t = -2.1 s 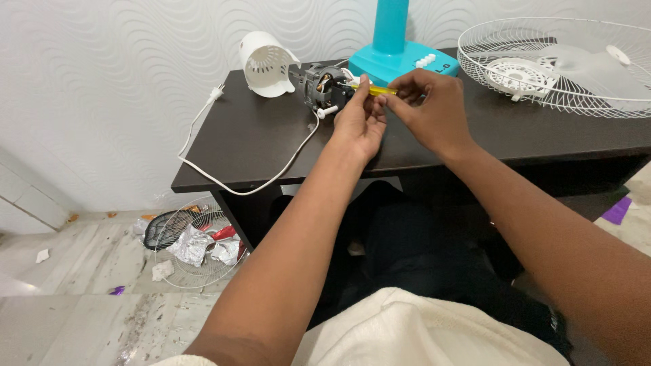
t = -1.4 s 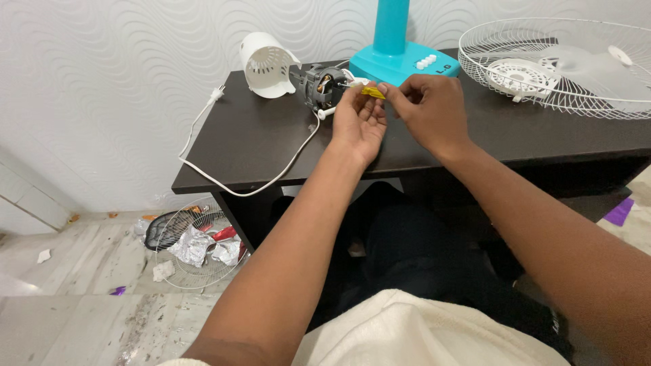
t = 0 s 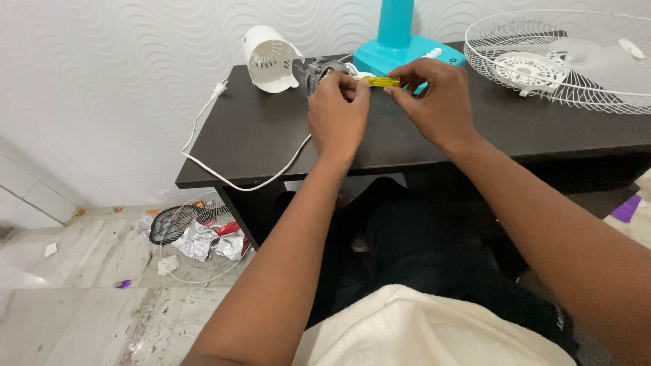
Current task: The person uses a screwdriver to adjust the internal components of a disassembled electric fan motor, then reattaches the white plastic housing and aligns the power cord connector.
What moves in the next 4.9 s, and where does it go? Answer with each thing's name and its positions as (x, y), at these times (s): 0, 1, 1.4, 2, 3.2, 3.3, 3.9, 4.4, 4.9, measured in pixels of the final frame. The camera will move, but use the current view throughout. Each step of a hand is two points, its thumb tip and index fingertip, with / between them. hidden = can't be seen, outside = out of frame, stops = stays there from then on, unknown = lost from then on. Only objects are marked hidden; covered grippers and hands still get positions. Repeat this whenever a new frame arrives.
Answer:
yellow-handled screwdriver: (378, 81) (375, 81) (373, 83) (375, 84) (375, 81) (375, 82) (372, 81) (367, 85) (360, 82)
left hand: (360, 85)/(350, 90) (353, 108)/(315, 56) (350, 111)/(321, 59) (318, 54)/(303, 41) (373, 80)/(381, 84) (374, 79)/(380, 86) (373, 86)/(377, 102) (319, 68)/(307, 56) (315, 74)/(307, 61)
right hand: (388, 87)/(392, 75) (386, 87)/(391, 75) (385, 80)/(395, 96) (390, 83)/(398, 84) (386, 90)/(393, 75) (388, 89)/(393, 80) (389, 83)/(397, 82) (367, 90)/(371, 77) (365, 76)/(369, 91)

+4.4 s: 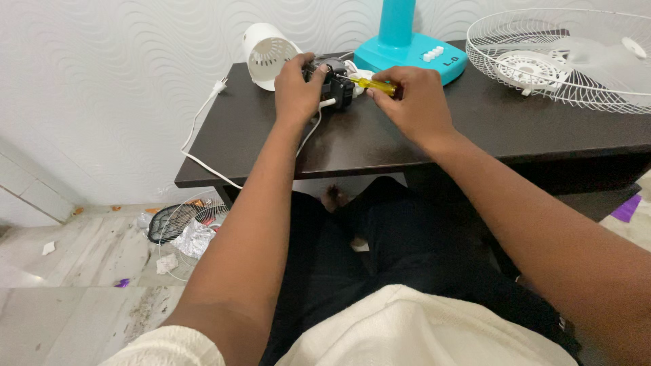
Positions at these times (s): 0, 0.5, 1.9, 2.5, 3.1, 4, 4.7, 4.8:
right hand: (370, 89)/(375, 77) (369, 75)/(372, 90) (368, 80)/(378, 70) (363, 76)/(369, 83) (369, 87)/(374, 78) (364, 79)/(369, 71) (364, 81)/(375, 80) (363, 86)/(374, 79)

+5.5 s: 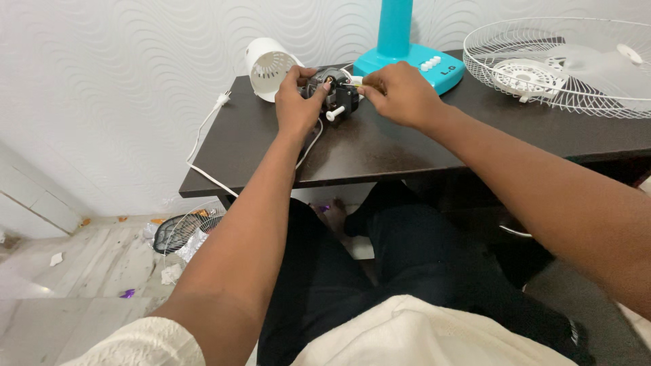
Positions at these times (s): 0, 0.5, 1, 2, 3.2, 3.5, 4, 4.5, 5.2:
yellow-handled screwdriver: (361, 87) (364, 87) (403, 77) (384, 85) (379, 101) (381, 99) (380, 99) (376, 97) (372, 100)
grey fan motor with white bracket: (332, 89) (335, 88) (335, 94) (341, 97) stops
left hand: (327, 86)/(313, 74) (328, 87)/(313, 76) (326, 88)/(318, 75) (333, 91)/(327, 74) stops
right hand: (362, 91)/(364, 87) (364, 86)/(368, 91) (389, 86)/(391, 83) (380, 98)/(388, 76) (368, 102)/(373, 96) (372, 97)/(377, 96) (374, 99)/(375, 93) (370, 101)/(369, 91) (364, 102)/(361, 91)

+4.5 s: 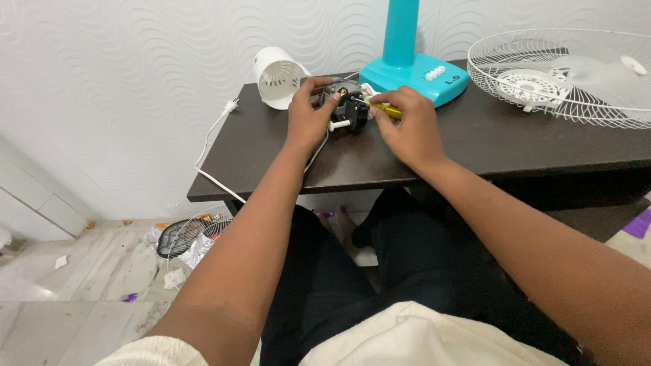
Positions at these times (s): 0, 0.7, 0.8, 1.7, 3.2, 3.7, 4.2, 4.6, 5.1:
yellow-handled screwdriver: (379, 107) (376, 110) (376, 110) (404, 94) (416, 83) (399, 92) (407, 83) (404, 86) (408, 82)
left hand: (337, 96)/(330, 82) (337, 97)/(331, 83) (336, 97)/(330, 83) (293, 83)/(303, 89) (330, 87)/(318, 87) (346, 130)/(320, 82) (339, 122)/(311, 69) (344, 131)/(311, 66) (351, 142)/(326, 68)
right hand: (374, 111)/(372, 101) (367, 112)/(365, 101) (367, 111)/(365, 101) (402, 95)/(402, 86) (398, 106)/(400, 93) (380, 118)/(393, 99) (386, 111)/(390, 93) (386, 103)/(388, 105) (390, 104)/(390, 105)

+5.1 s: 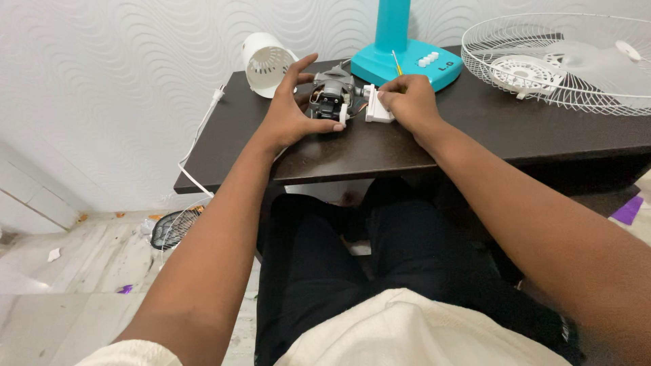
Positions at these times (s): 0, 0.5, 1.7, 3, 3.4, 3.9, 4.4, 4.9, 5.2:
yellow-handled screwdriver: (400, 71) (404, 64) (347, 80) (350, 78) (350, 84) (358, 76) (379, 78) (398, 81) (392, 82)
grey fan motor with white bracket: (333, 94) (336, 95) (332, 104) (334, 105) (337, 106) (341, 102) (353, 95) stops
white plastic motor housing: (269, 64) (270, 64) (287, 67) (291, 76) (284, 72) (267, 90) (277, 80) (272, 68) (278, 73)
left hand: (340, 133)/(314, 55) (279, 69)/(274, 65) (264, 72)/(261, 47) (290, 111)/(287, 47) (278, 108)/(274, 43) (267, 92)/(257, 53) (287, 98)/(238, 66) (243, 66)/(237, 74) (231, 66)/(250, 71)
right hand: (381, 93)/(382, 94) (383, 87)/(384, 86) (337, 138)/(347, 109) (335, 137)/(350, 106) (334, 143)/(353, 113) (336, 133)/(356, 109) (403, 63)/(398, 43) (378, 78)/(398, 102) (366, 75)/(393, 98)

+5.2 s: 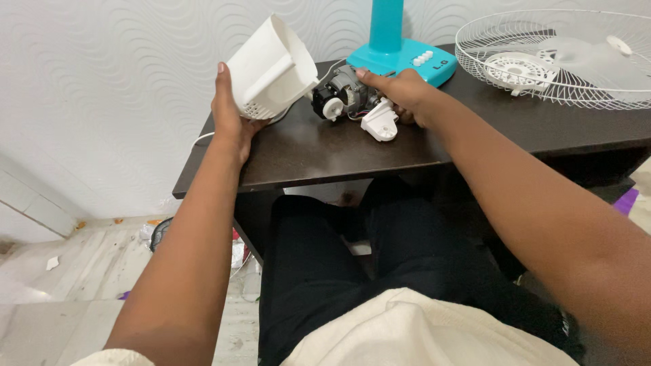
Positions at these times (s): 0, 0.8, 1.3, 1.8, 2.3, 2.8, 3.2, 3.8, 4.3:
yellow-handled screwdriver: (386, 79) (371, 83) (371, 83) (376, 84) (393, 75) (406, 64) (405, 66) (405, 61) (399, 73)
grey fan motor with white bracket: (344, 93) (338, 97) (336, 98) (339, 97) (351, 81) (365, 65) (364, 66) (364, 60) (358, 69)
white plastic motor housing: (270, 71) (267, 71) (268, 71) (269, 71) (254, 64) (270, 67) (294, 72) (282, 73) (303, 87)
left hand: (222, 65)/(242, 70) (247, 76)/(223, 73) (246, 72)/(235, 77) (244, 71)/(240, 75) (214, 69)/(229, 70) (232, 65)/(238, 74) (258, 69)/(257, 79) (234, 74)/(252, 77) (269, 96)/(263, 67)
right hand: (359, 72)/(387, 94) (347, 87)/(362, 106) (346, 91)/(355, 102) (351, 94)/(355, 80) (366, 81)/(365, 71) (382, 63)/(380, 72) (379, 67)/(376, 70) (382, 62)/(374, 67) (367, 80)/(368, 56)

